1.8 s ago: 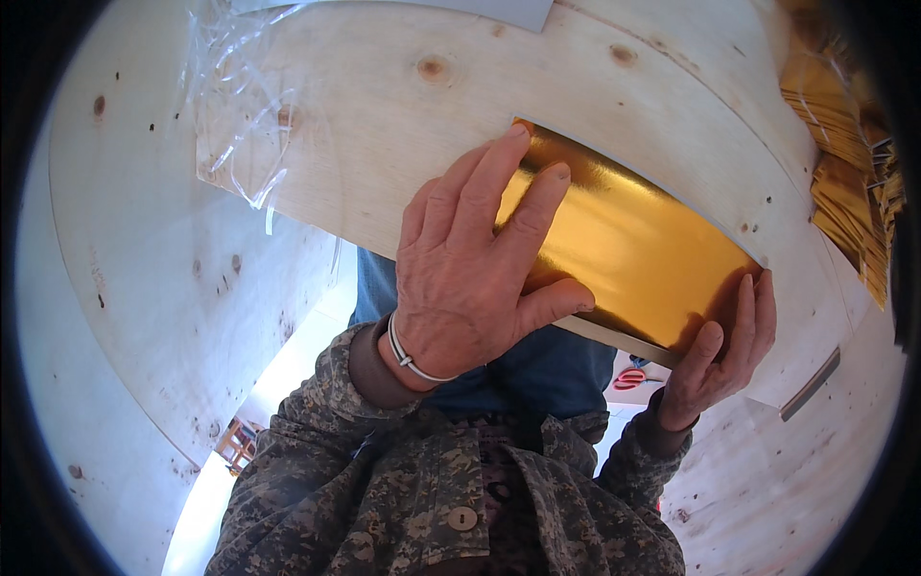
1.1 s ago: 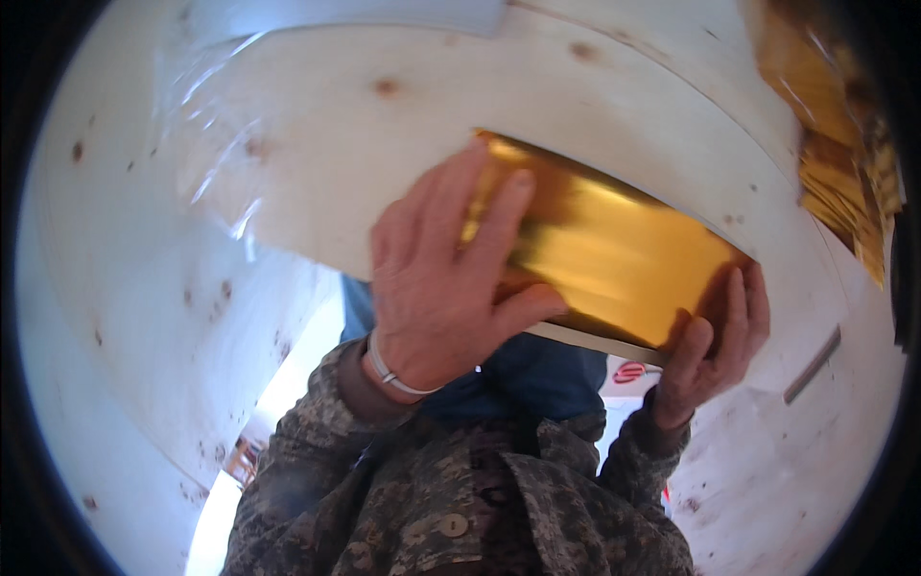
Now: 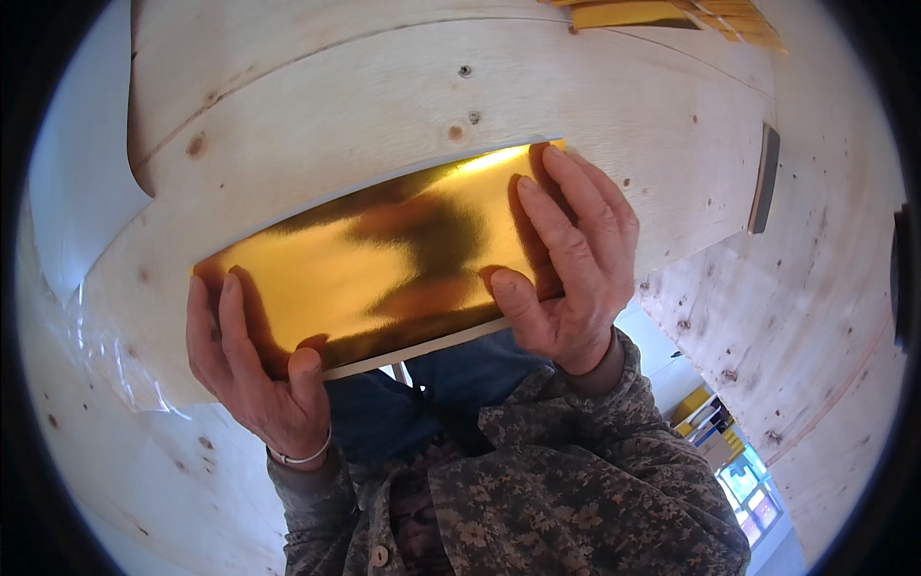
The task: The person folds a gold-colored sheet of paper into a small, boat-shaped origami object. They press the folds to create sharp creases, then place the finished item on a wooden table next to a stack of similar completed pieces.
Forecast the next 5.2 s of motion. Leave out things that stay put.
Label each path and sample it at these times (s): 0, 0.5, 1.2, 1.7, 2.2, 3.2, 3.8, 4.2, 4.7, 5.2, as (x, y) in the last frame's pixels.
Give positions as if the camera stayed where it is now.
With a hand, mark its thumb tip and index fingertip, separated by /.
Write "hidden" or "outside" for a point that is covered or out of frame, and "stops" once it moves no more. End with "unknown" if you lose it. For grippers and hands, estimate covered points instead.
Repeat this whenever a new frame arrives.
gold foil paper sheet: (389, 265) (388, 262) (385, 263) (383, 259) (379, 252) (374, 251) (374, 251) (379, 259) stops
left hand: (315, 347)/(229, 278) (314, 357)/(226, 281) (321, 358)/(227, 282) (356, 337)/(256, 273) (359, 341)/(260, 269) (358, 342)/(257, 267) (360, 340)/(257, 268) (353, 340)/(252, 269) (329, 346)/(233, 276) (326, 346)/(227, 277)
right hand: (490, 267)/(524, 178) (486, 267)/(521, 179) (484, 262)/(520, 177) (536, 246)/(545, 168) (542, 247)/(554, 162) (544, 246)/(557, 161) (546, 247)/(558, 163) (543, 246)/(551, 170) (495, 256)/(528, 180) (494, 257)/(526, 178)

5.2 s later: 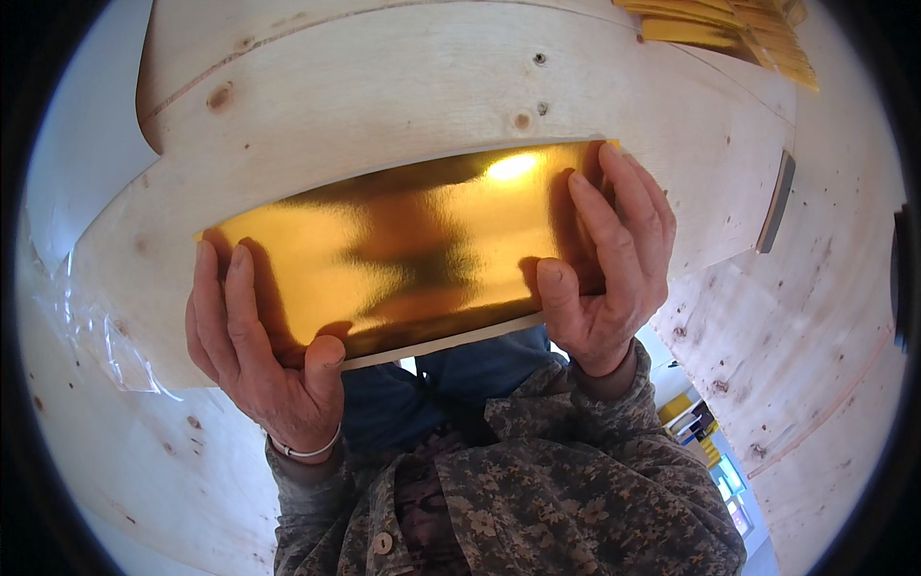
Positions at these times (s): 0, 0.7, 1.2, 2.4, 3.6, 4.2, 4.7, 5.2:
gold foil paper sheet: (412, 251) (406, 241) (417, 197) (416, 168) (421, 224) (419, 201) stops
left hand: (348, 336)/(235, 252) (306, 299)/(248, 243) (401, 202)/(262, 194) (416, 223)/(390, 186) (421, 287)/(423, 240) (412, 282)/(418, 247) (406, 291)/(416, 254) (303, 301)/(279, 284)
right hand: (533, 253)/(572, 176) (538, 232)/(568, 172) (507, 197)/(560, 152) (444, 199)/(548, 117) (364, 372)/(407, 274) (510, 278)/(606, 219) (434, 298)/(466, 234) (443, 287)/(463, 235)

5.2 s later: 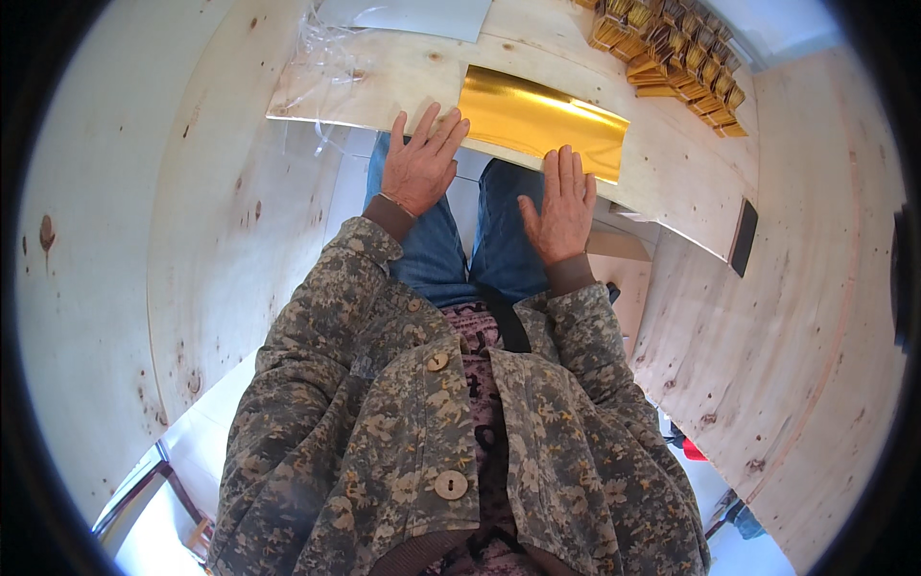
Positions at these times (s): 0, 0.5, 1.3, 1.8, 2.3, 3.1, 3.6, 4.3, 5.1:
left hand: (448, 159)/(465, 123) (455, 156)/(467, 139) (496, 138)/(496, 109) (518, 169)/(504, 118) (521, 160)/(506, 117) stops
right hand: (523, 199)/(553, 153) (530, 181)/(548, 152) (523, 150)/(528, 152) (533, 146)/(537, 147) (542, 146)/(546, 145) (539, 143)/(540, 110) stops

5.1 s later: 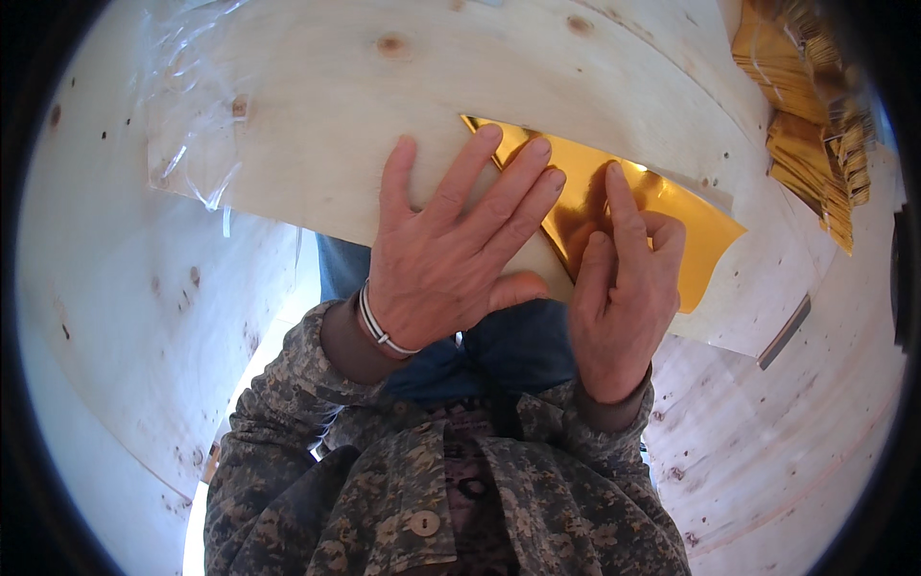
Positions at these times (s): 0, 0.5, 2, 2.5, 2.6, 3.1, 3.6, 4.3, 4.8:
gold foil paper sheet: (616, 213) (629, 214) (642, 182) (642, 181) (644, 180) (639, 185) (635, 198) (639, 205) (627, 207)
left hand: (555, 288)/(541, 174) (550, 263)/(547, 158) (525, 224)/(589, 181) (529, 227)/(592, 209) (532, 215)/(593, 207) (517, 247)/(588, 239) (531, 264)/(596, 201) (534, 192)/(499, 88) (557, 246)/(550, 257)
right hand: (598, 233)/(615, 169) (595, 214)/(611, 160) (622, 163)/(614, 120) (623, 164)/(617, 118) (623, 165)/(616, 118) (624, 165)/(616, 119) (592, 173)/(613, 128) (593, 173)/(611, 131) (599, 187)/(602, 160)

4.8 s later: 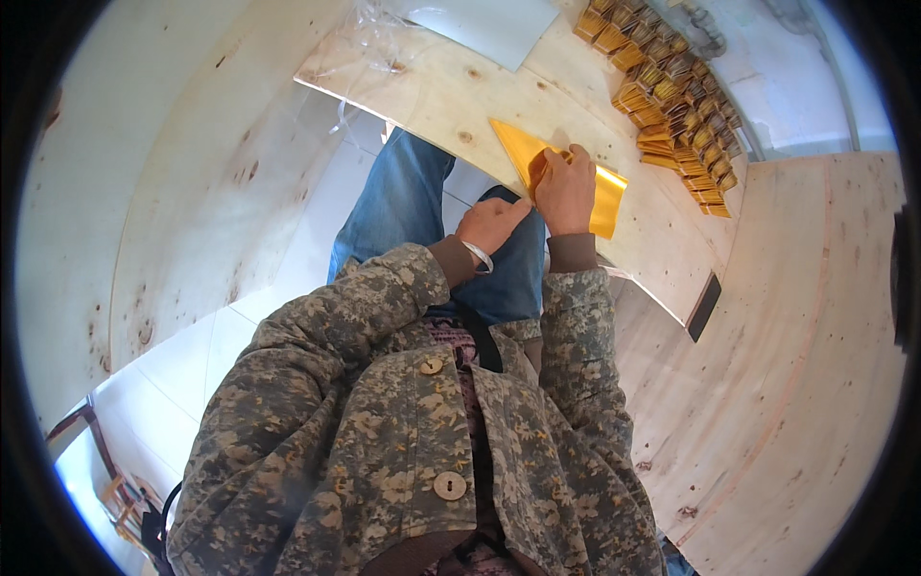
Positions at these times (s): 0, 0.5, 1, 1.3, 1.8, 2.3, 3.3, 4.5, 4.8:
gold foil paper sheet: (561, 177) (538, 189) (568, 170) (569, 172) (572, 174) (571, 184) stops
left hand: (522, 203)/(515, 222) (511, 194)/(506, 193) (549, 154)/(549, 121) (564, 208)/(581, 182) (507, 176)/(521, 172) (506, 178)/(515, 176) (535, 161)/(527, 156) (533, 209)/(546, 172) (530, 221)/(544, 171)
right hand: (546, 164)/(548, 153) (548, 161)/(552, 152) (601, 183)/(600, 189) (596, 193)/(592, 195) (604, 197)/(598, 199) (579, 222)/(585, 218) (549, 175)/(546, 178) (566, 176)/(567, 174) (568, 177)/(569, 173)

